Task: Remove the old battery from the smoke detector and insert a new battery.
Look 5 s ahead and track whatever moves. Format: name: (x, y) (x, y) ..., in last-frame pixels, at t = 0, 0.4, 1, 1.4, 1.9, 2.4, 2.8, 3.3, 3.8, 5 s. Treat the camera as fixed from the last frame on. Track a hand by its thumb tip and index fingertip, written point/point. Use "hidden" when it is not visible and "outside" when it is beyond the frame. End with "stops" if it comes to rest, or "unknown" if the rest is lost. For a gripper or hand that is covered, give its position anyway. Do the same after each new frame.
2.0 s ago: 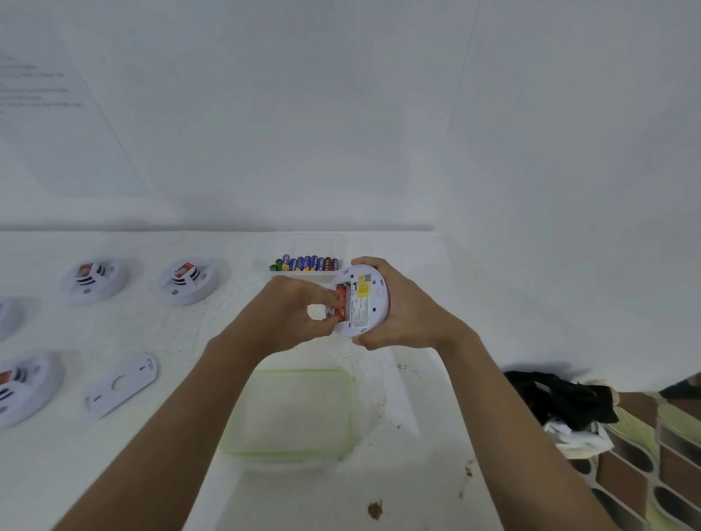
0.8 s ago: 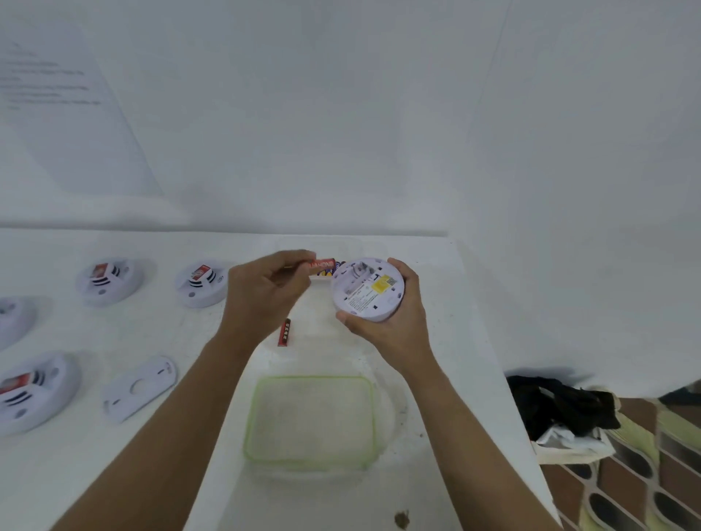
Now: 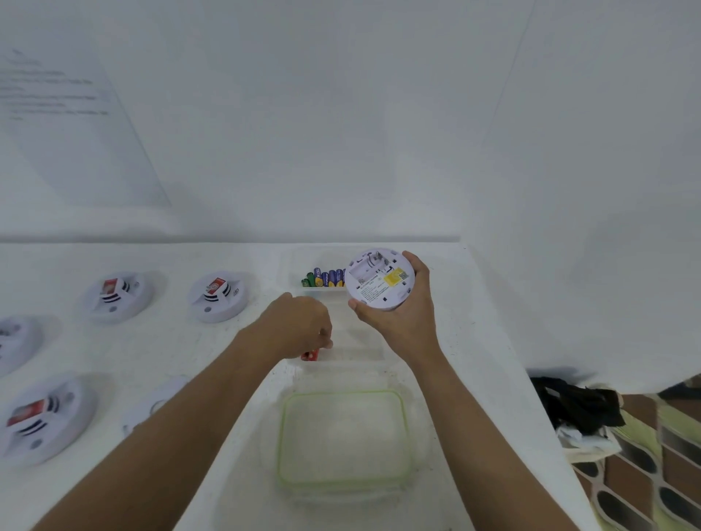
round white smoke detector: (380, 278) (381, 269) (388, 254) (390, 254) (383, 261) (365, 272) (363, 274) (368, 278) (364, 282) (366, 287)
blue and yellow AA battery: hidden hidden hidden (327, 259) (345, 240) (353, 257) (352, 274) (356, 277) (352, 280) (356, 287)
left hand: (333, 335)/(327, 335) (322, 290)/(325, 296) (319, 273)/(316, 268) (329, 265)/(334, 253) (338, 239)/(346, 232) (348, 240)/(343, 239) (354, 256)/(354, 261) (353, 266)/(361, 266) (351, 265)/(358, 261) (355, 274)/(363, 268)
right hand: (352, 305)/(395, 256) (356, 295)/(394, 249) (364, 277)/(400, 235) (366, 277)/(404, 235) (359, 287)/(395, 240) (355, 306)/(373, 247) (351, 306)/(369, 249) (360, 311)/(372, 256) (358, 317)/(368, 259) (360, 322)/(368, 259)

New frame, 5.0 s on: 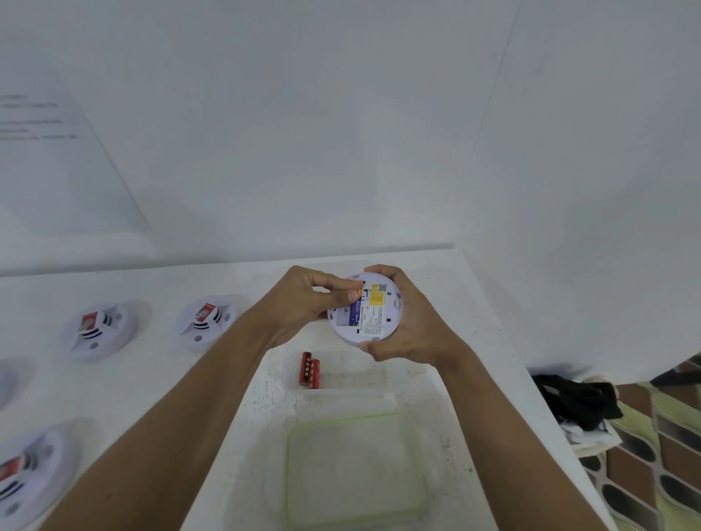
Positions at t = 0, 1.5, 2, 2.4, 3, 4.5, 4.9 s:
round white smoke detector: (366, 308) (369, 289) (380, 278) (379, 281) (372, 289) (370, 303) (373, 311)
blue and yellow AA battery: (356, 309) (359, 288) (371, 276) (371, 280) (364, 288) (359, 302) (361, 312)
green AA battery: hidden hidden hidden hidden (328, 288) (349, 301) (351, 311)
left hand: (354, 296)/(361, 287) (329, 260)/(337, 256) (307, 292)/(301, 298) (312, 293)/(312, 293) (334, 259)/(342, 259) (348, 308)/(360, 288) (350, 317)/(366, 305)
right hand: (362, 345)/(366, 278) (362, 329)/(375, 263) (371, 315)/(386, 253) (369, 316)/(386, 257) (362, 325)/(379, 265) (365, 337)/(376, 278) (367, 349)/(377, 284)

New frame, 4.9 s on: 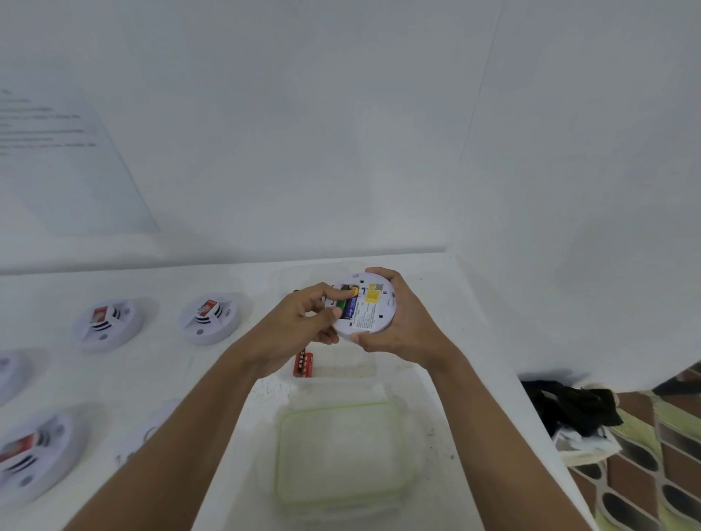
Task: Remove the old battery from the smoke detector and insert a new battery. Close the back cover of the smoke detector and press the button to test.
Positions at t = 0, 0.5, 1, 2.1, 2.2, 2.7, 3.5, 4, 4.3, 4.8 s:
round white smoke detector: (361, 304) (347, 315) (289, 362) (204, 433) (200, 433) (179, 436) (173, 434) (158, 416) (158, 417) (168, 419)
blue and yellow AA battery: (350, 304) (334, 313) (276, 357) hidden hidden hidden hidden hidden hidden hidden
green AA battery: (341, 303) (327, 313) (264, 355) hidden hidden hidden hidden hidden hidden hidden
white plastic back cover: (150, 431) (150, 431) hidden (121, 455) (127, 458) (150, 442) (153, 435) hidden hidden hidden
left hand: (339, 309)/(354, 298) (316, 316)/(338, 303) (206, 385)/(219, 367) (134, 482)/(151, 400) (144, 486)/(161, 404) (162, 467)/(174, 396) (146, 463)/(163, 409) (105, 435)/(113, 393) (147, 439)/(134, 374) (170, 450)/(145, 377)
right hand: (354, 338)/(366, 280) (344, 362)/(353, 289) (277, 415)/(300, 331) (203, 493)/(207, 393) (198, 495)/(202, 392) (188, 491)/(184, 388) (180, 479)/(183, 386) (189, 404)/(192, 410) (184, 411)/(194, 374) (187, 424)/(198, 382)

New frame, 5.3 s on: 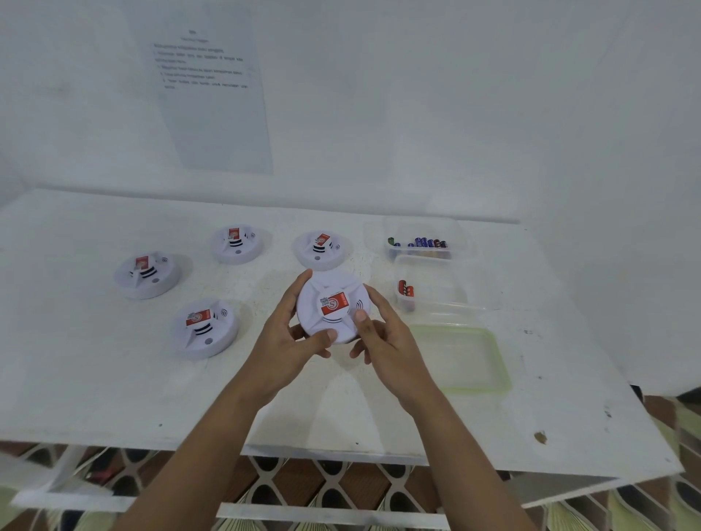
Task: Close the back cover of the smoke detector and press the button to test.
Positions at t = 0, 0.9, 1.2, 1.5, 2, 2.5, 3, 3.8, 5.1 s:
round white smoke detector: (334, 307) (329, 310) (325, 311) (325, 312) (321, 311) (313, 310) (310, 315) (316, 321) (317, 327)
left hand: (334, 329)/(315, 275) (315, 326)/(302, 280) (312, 328)/(301, 285) (310, 328)/(299, 286) (307, 327)/(297, 286) (302, 328)/(288, 288) (299, 327)/(290, 291) (304, 330)/(304, 310) (291, 275)/(280, 261)
right hand: (355, 309)/(356, 283) (355, 309)/(350, 285) (352, 311)/(348, 287) (349, 313)/(347, 288) (345, 312)/(344, 287) (337, 308)/(330, 287) (335, 310)/(330, 289) (342, 315)/(331, 304) (332, 258)/(326, 243)

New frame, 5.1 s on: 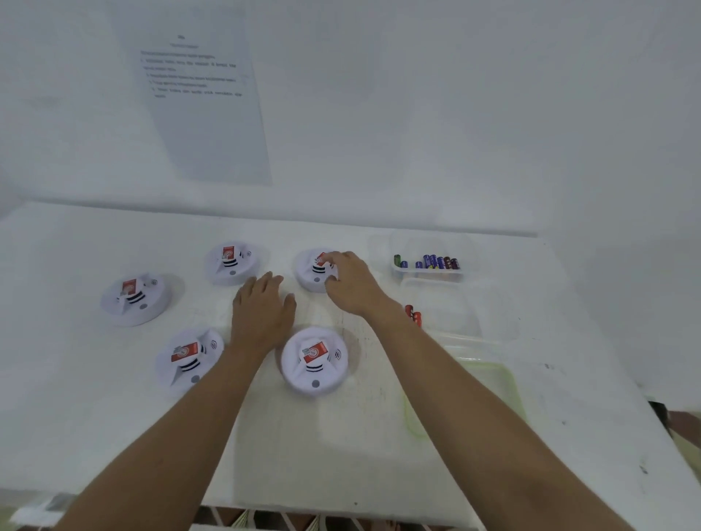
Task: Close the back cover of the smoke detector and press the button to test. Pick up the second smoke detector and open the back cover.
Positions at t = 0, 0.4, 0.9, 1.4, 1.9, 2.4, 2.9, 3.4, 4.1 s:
round white smoke detector: (319, 269) (319, 269) (329, 264) (331, 277) (325, 293) (326, 301) (335, 302) (346, 292) (347, 291)
white plastic back cover: hidden hidden hidden (325, 270) (321, 286) (322, 297) (329, 299) (340, 286) (340, 284)
left hand: (288, 299)/(277, 282) (291, 301)/(278, 293) (291, 298)/(279, 284) (296, 270)/(312, 277) (297, 284)/(312, 274) (318, 323)/(314, 275) (324, 334)/(322, 281) (339, 311)/(335, 267) (348, 301)/(329, 268)
right hand: (332, 282)/(326, 263) (318, 289)/(314, 244) (316, 289)/(318, 242) (323, 292)/(343, 254) (320, 335)/(326, 261) (328, 348)/(322, 272) (339, 346)/(332, 271) (345, 331)/(342, 258) (351, 309)/(348, 252)

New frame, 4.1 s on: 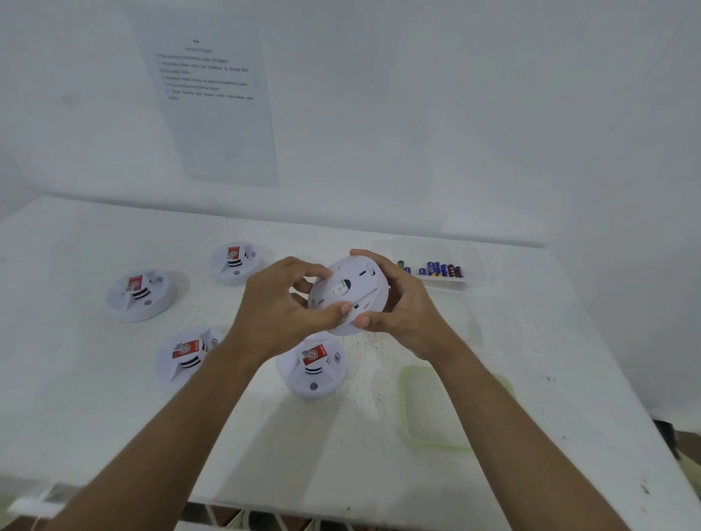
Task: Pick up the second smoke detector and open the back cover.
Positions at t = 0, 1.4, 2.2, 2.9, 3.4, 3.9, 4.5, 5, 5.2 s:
round white smoke detector: (348, 294) (345, 299) (341, 312) (341, 309) (342, 309) (349, 308) (361, 300) (371, 286) (369, 285)
white plastic back cover: (342, 288) (338, 293) (332, 306) (333, 303) (333, 302) (340, 300) (332, 284) (309, 292) (307, 294)
left hand: (348, 305)/(332, 271) (329, 324)/(324, 286) (342, 324)/(338, 281) (344, 320)/(336, 275) (341, 321)/(334, 282) (348, 318)/(339, 283) (336, 298)/(332, 273) (320, 304)/(301, 293) (315, 305)/(298, 287)
right hand: (351, 312)/(351, 256) (345, 336)/(349, 261) (344, 350)/(341, 276) (344, 346)/(343, 272) (345, 346)/(344, 275) (348, 347)/(351, 270) (360, 339)/(365, 267) (364, 320)/(379, 258) (363, 318)/(375, 256)

